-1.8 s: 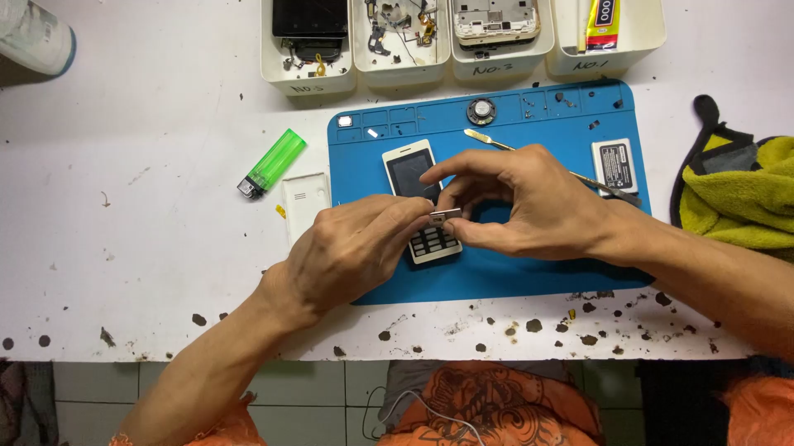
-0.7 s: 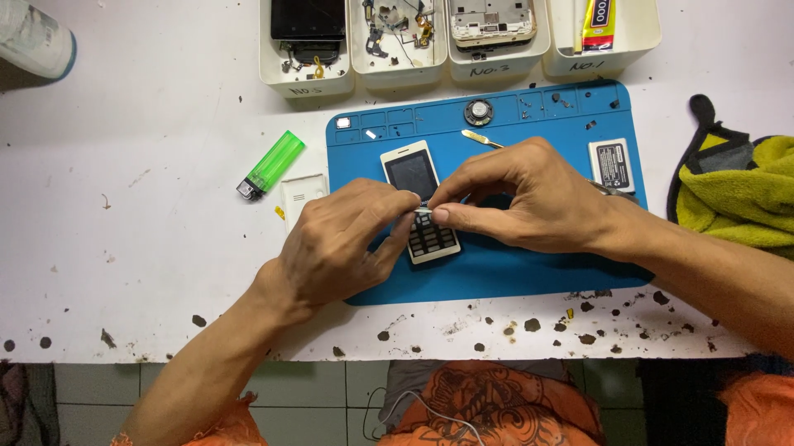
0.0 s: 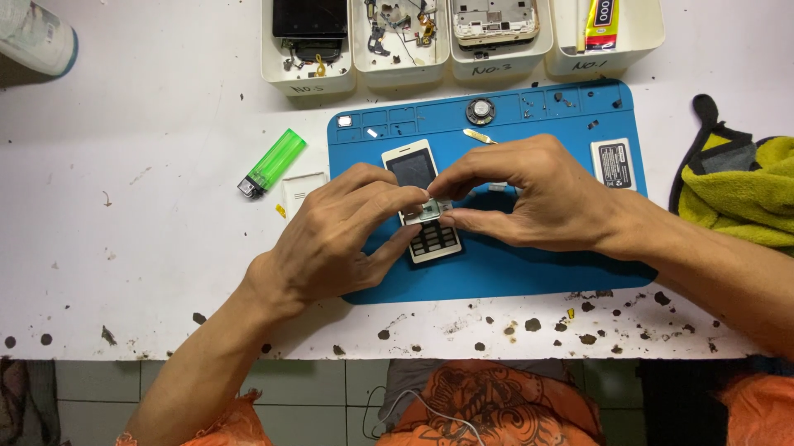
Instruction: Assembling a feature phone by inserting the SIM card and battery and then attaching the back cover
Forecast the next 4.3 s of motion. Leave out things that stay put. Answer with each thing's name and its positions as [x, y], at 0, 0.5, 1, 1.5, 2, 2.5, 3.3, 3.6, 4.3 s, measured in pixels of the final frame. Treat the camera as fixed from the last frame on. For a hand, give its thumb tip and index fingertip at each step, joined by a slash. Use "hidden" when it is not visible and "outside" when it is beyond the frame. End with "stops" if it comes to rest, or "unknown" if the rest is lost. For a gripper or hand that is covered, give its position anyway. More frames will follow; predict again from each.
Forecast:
white and green navigation key panel: [426, 212] [427, 210] [432, 195] [426, 198] [443, 187] [448, 175] [460, 178] [457, 189] [432, 214]
left hand: [422, 220]/[420, 200] [396, 202]/[397, 178] [345, 138]/[339, 139] [328, 129]/[331, 114] [389, 203]/[362, 125] [417, 260]/[398, 115] [418, 278]/[398, 136] [420, 271]/[403, 137] [376, 236]/[385, 175]
right hand: [443, 227]/[430, 194] [444, 225]/[434, 192] [450, 214]/[440, 178] [447, 214]/[431, 174] [458, 203]/[450, 149] [464, 191]/[459, 133] [474, 190]/[479, 117] [471, 202]/[471, 128] [445, 229]/[432, 166]

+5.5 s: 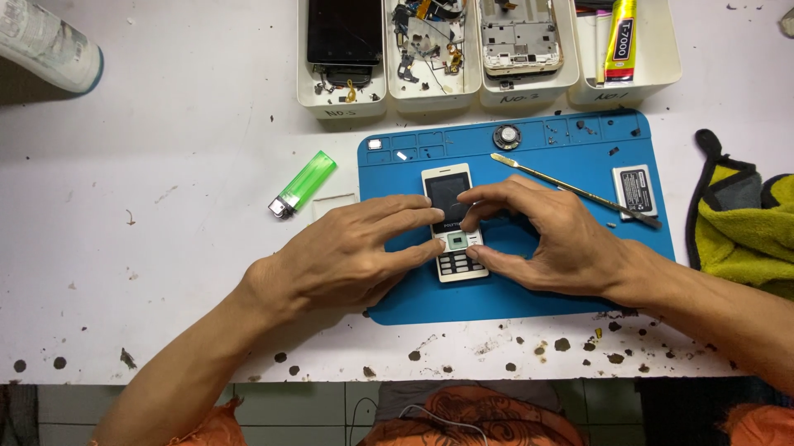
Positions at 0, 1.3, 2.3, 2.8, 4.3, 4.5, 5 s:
right hand: [470, 256]/[459, 199] [483, 270]/[477, 240] [481, 282]/[480, 244] [482, 283]/[477, 242] [474, 240]/[477, 230] stops

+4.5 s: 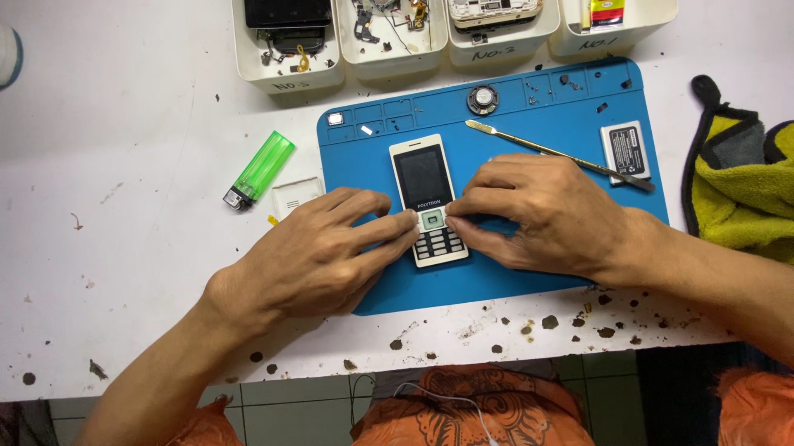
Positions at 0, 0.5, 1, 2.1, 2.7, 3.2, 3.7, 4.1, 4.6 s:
white and red feature phone: [428, 202] [428, 202] [428, 202] [428, 202] [429, 189] [430, 180] [434, 188] [432, 191] [430, 193]
left hand: [393, 245]/[413, 230] [388, 242]/[410, 231] [377, 233]/[401, 226] [401, 231]/[403, 181] [422, 215]/[421, 152] [420, 211]/[408, 165] [429, 218]/[426, 168] [427, 219]/[422, 178] [426, 224]/[423, 177]
right hand: [448, 223]/[453, 213] [449, 223]/[453, 213] [444, 234]/[436, 207] [460, 233]/[449, 179] [461, 215]/[469, 173] [458, 220]/[441, 172] [454, 218]/[446, 184] [454, 222]/[441, 185] [453, 228]/[438, 184]

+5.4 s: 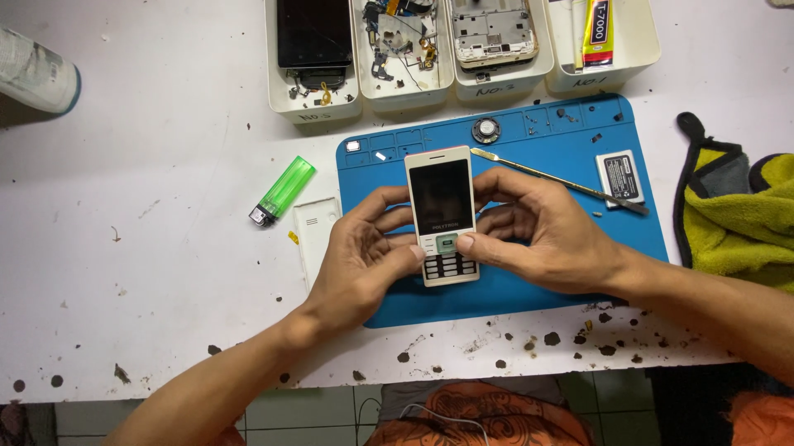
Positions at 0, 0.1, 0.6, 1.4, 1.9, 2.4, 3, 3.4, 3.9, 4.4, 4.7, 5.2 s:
white and red feature phone: [443, 217] [440, 215] [434, 204] [441, 206] [440, 208] [433, 205] [424, 199] [429, 207] stops
white and green navigation key panel: [447, 243] [445, 241] [441, 226] [448, 231] [448, 230] [437, 228] [431, 220] [436, 227] stops
metal pry tool: [560, 180] [560, 180] [560, 180] [560, 180] [560, 180] [560, 180] [560, 180] [560, 180] [560, 180] [569, 178] [576, 173] [562, 162]
left hand: [427, 249]/[432, 201] [416, 250]/[428, 196] [420, 240]/[419, 185] [432, 248]/[427, 182] [425, 246]/[425, 184] [419, 233]/[419, 183] [415, 230]/[384, 144] [420, 235]/[399, 143] [416, 234]/[399, 150] [422, 231]/[402, 151] [394, 201]/[409, 157] [373, 191]/[373, 187]
right hand: [462, 249]/[451, 205] [463, 245]/[453, 208] [455, 251]/[451, 198] [457, 241]/[460, 216] [455, 242]/[455, 215] [460, 241]/[449, 202] [508, 163]/[500, 146] [500, 189]/[490, 171] [554, 136]/[543, 106] [580, 185]/[568, 175] [579, 179]/[568, 169] [568, 176]/[548, 150]

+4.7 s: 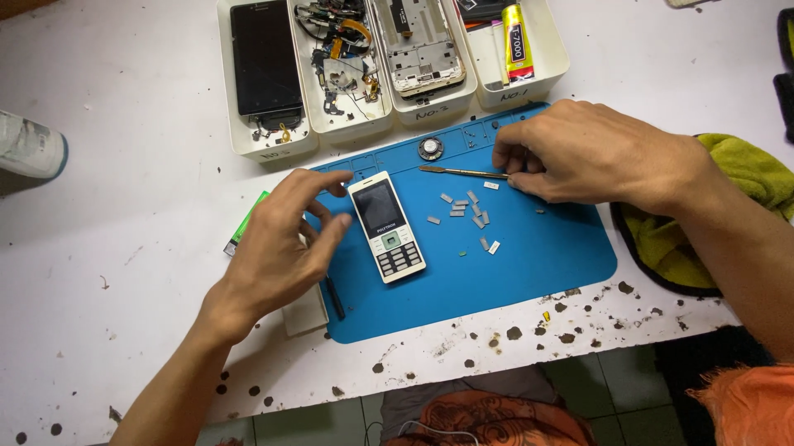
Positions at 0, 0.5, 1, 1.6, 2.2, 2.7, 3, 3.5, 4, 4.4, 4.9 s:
metal pry tool: [500, 176] [484, 168] [473, 165] [450, 177] [385, 175] stops
left hand: [344, 220]/[353, 180] [325, 214]/[323, 209] [317, 208]/[312, 203] [255, 201]/[254, 190] [272, 249]/[278, 209] [276, 213]/[279, 197] [281, 232]/[285, 192] [287, 226]/[292, 197] stops
right hand: [512, 181]/[504, 173] [503, 180]/[486, 159] [489, 170]/[486, 150] [476, 184]/[482, 167] [464, 244]/[429, 171] [468, 210]/[449, 190] [453, 247]/[425, 196] [404, 254]/[381, 220] [402, 242]/[393, 238] [398, 223]/[424, 234] [395, 245]/[409, 245]

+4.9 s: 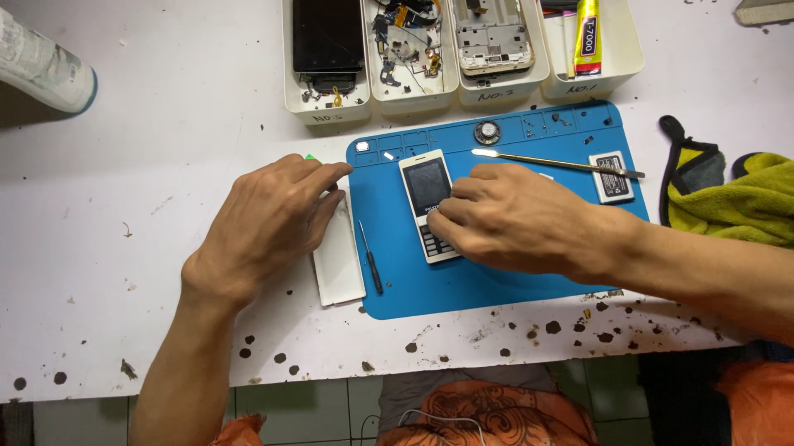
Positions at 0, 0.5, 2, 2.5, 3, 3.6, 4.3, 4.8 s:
white and red feature phone: [434, 207] [434, 207] [434, 207] [439, 207] [437, 209] [436, 213] [441, 194] [443, 189]
white and green navigation key panel: [437, 221] [503, 167] [513, 180] stops
metal pry tool: [558, 164] [558, 164] [558, 164] [558, 164] [562, 159] [551, 145] stops
phone battery with black and white label: [610, 177] [610, 177] [610, 177] [610, 177] [610, 177] [610, 177] [605, 172] [566, 187]
left hand: [336, 196]/[347, 168] [334, 195]/[345, 169] [401, 202]/[402, 162] [475, 180]/[426, 145] [469, 188]/[436, 158] [467, 196]/[447, 153] [453, 168]/[466, 144] [451, 165]/[461, 138]
right hand: [447, 225]/[461, 228] [523, 177]/[505, 156] [544, 197]/[511, 181] [622, 206]/[606, 141] [629, 170]/[605, 162] [623, 155]/[595, 136] [607, 189]/[586, 182] [563, 167]/[554, 184]

